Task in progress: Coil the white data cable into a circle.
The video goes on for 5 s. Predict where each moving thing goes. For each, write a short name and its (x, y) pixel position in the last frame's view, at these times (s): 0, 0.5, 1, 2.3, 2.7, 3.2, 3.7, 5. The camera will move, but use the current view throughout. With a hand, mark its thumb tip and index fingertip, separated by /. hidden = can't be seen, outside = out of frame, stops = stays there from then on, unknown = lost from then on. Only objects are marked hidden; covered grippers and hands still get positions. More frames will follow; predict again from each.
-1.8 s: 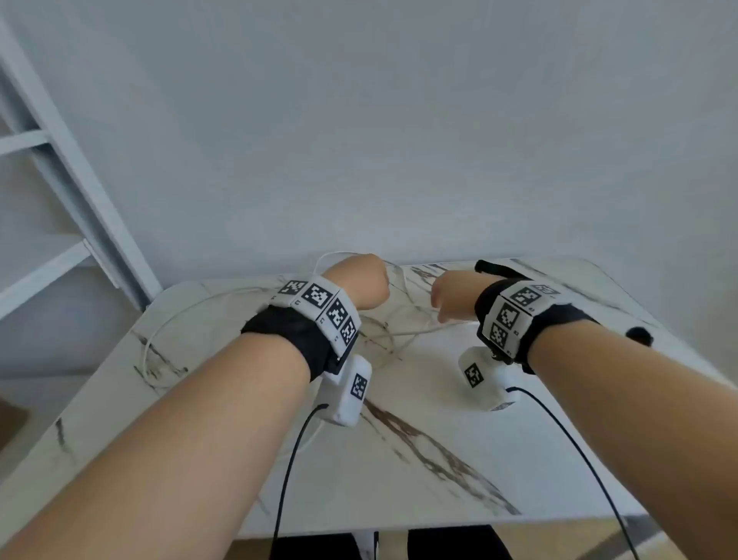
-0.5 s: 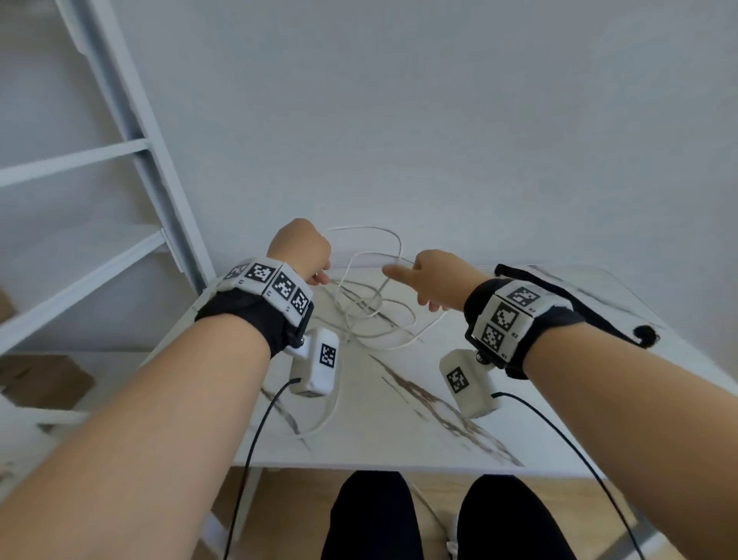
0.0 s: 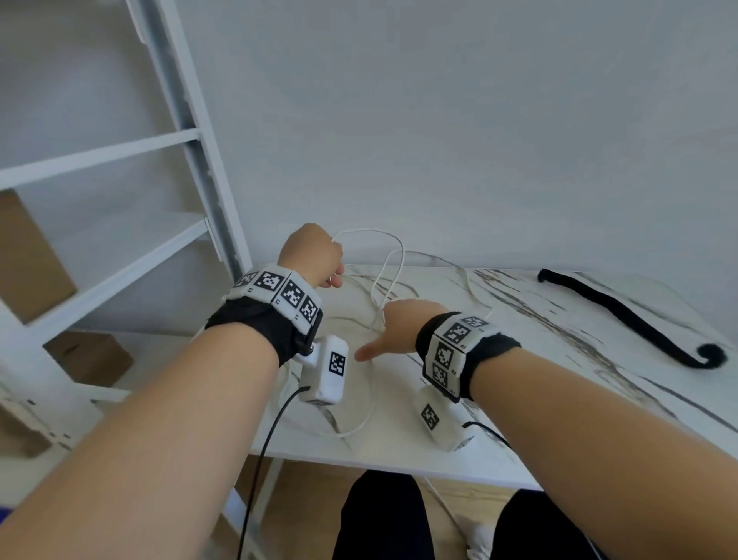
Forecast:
white data cable: (386, 283) (404, 272) (466, 245) (435, 242) (433, 252) (426, 253) (438, 239) (422, 223)
left hand: (335, 248)/(340, 260) (355, 241)/(360, 249) (411, 231)/(421, 237) (427, 204)/(434, 190) (422, 217)/(423, 204) (416, 219)/(417, 205) (428, 236)/(437, 235) (404, 199)/(424, 198)
right hand: (355, 356)/(394, 339) (441, 315)/(451, 309) (507, 284)/(507, 287) (450, 250)/(431, 245) (441, 261)/(433, 264) (438, 258)/(436, 263) (449, 232)/(449, 235) (469, 213)/(465, 221)

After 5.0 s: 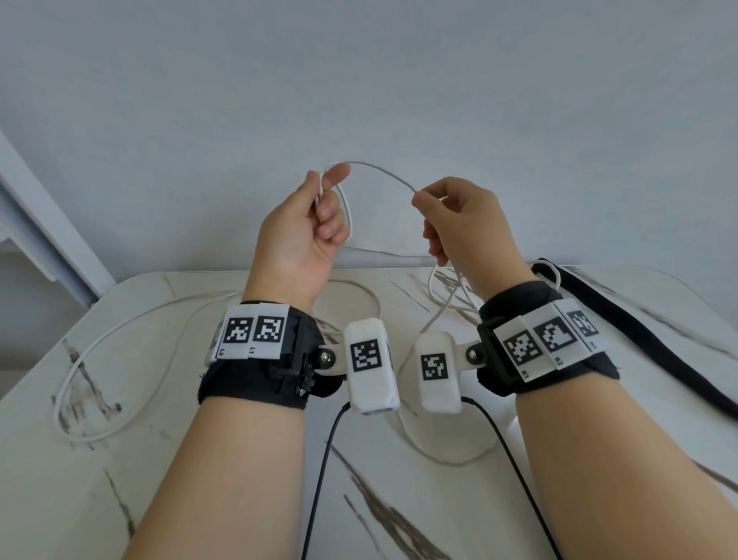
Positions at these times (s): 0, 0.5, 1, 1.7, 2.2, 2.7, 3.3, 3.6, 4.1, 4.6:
white data cable: (349, 214) (351, 233) (353, 255) (365, 235) (375, 241) (350, 218) (322, 202) (314, 214) (263, 182) (355, 237)
left hand: (316, 176)/(349, 174) (332, 182)/(347, 173) (319, 200)/(322, 178) (361, 228)/(383, 249) (387, 215)/(397, 257) (314, 171)/(347, 187) (308, 176)/(339, 167) (291, 179)/(295, 176) (274, 195)/(263, 164) (329, 236)/(339, 241)
right hand: (421, 195)/(417, 208) (365, 275)/(356, 268) (382, 259)/(371, 265) (387, 217)/(386, 220) (411, 206)/(405, 203) (388, 251)/(394, 250) (394, 256)/(381, 256) (374, 310)/(374, 310) (375, 296)/(377, 296) (387, 216)/(384, 232)

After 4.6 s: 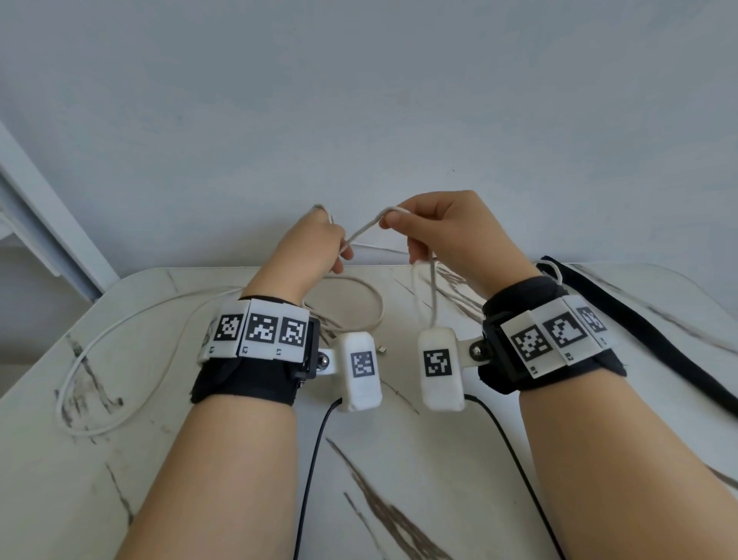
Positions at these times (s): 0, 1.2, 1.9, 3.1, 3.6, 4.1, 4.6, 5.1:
white data cable: (357, 233) (361, 232) (315, 212) (306, 200) (344, 216) (337, 202) (357, 195) (350, 220)
left hand: (331, 232)/(342, 237) (375, 205)/(376, 251) (288, 182)/(318, 170) (312, 205)/(327, 217) (372, 231)/(364, 206) (359, 206)/(358, 194) (360, 205)/(369, 232) (356, 201)/(361, 236)
right hand: (390, 211)/(387, 228) (423, 210)/(427, 223) (429, 226)/(412, 227) (410, 205)/(418, 220) (428, 196)/(426, 205) (396, 257)/(384, 254) (402, 197)/(407, 214) (419, 198)/(405, 202)

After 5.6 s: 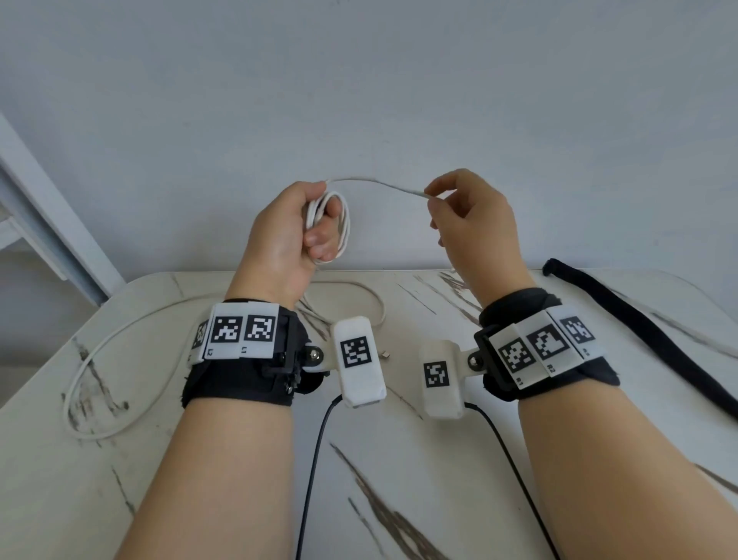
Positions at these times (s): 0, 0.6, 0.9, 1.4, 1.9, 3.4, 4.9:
white data cable: (334, 214) (330, 214) (321, 209) (291, 187) (369, 231) (355, 219) (311, 238)
left hand: (320, 190)/(333, 215) (318, 182)/(348, 177) (305, 178)/(324, 174) (308, 188)/(305, 176) (369, 217)/(375, 232) (345, 183)/(354, 222) (283, 174)/(291, 177)
right hand: (439, 203)/(425, 194) (391, 267)/(370, 245) (377, 291)/(361, 286) (376, 279)/(384, 276) (398, 213)/(405, 226) (432, 208)/(427, 220) (384, 261)/(378, 262)

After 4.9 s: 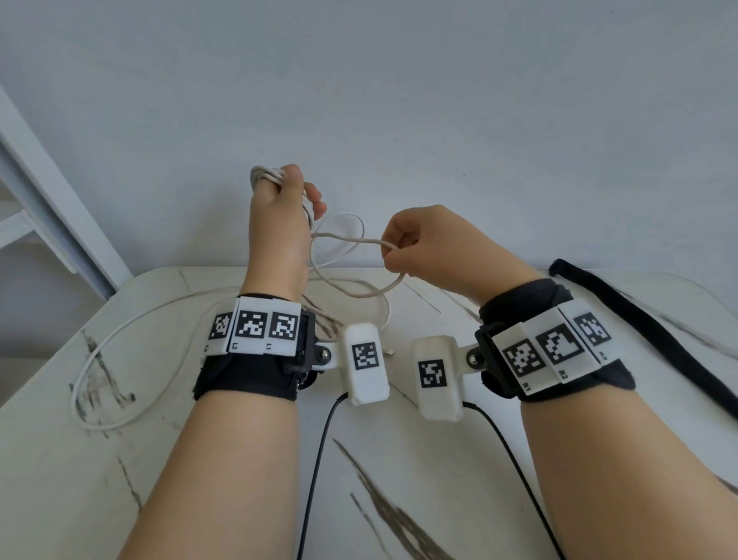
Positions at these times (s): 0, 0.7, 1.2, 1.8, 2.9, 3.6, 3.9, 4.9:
white data cable: (317, 234) (354, 229) (350, 211) (295, 201) (357, 209) (345, 204) (322, 205) (299, 205)
left hand: (291, 170)/(299, 174) (367, 208)/(377, 219) (379, 223)/(374, 226) (303, 198)/(301, 204) (348, 165)/(351, 195) (335, 176)/(349, 166) (310, 183)/(316, 166) (312, 219)/(327, 221)
right hand: (390, 259)/(384, 260) (397, 201)/(401, 208) (422, 195)/(420, 197) (399, 199)/(444, 230) (416, 217)/(418, 233) (389, 263)/(371, 252) (391, 272)/(390, 275) (403, 213)/(398, 218)

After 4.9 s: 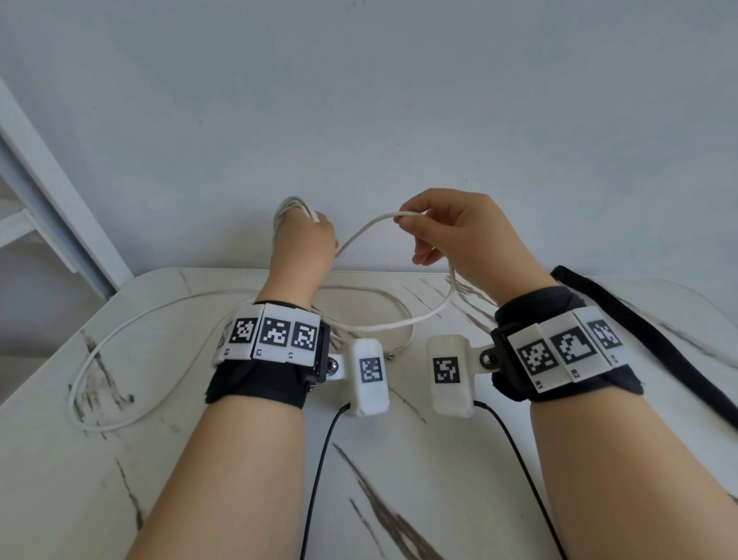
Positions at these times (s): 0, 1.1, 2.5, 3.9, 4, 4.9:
white data cable: (302, 208) (300, 197) (357, 197) (301, 181) (300, 183) (377, 268)
left hand: (314, 222)/(329, 225) (323, 189)/(314, 203) (337, 149)/(381, 176) (324, 174)/(332, 194) (322, 178)/(330, 201) (397, 214)/(394, 269)
right hand: (406, 218)/(400, 223) (424, 224)/(434, 243) (395, 238)/(393, 254) (391, 244)/(375, 251) (397, 245)/(379, 248) (455, 171)/(446, 161)

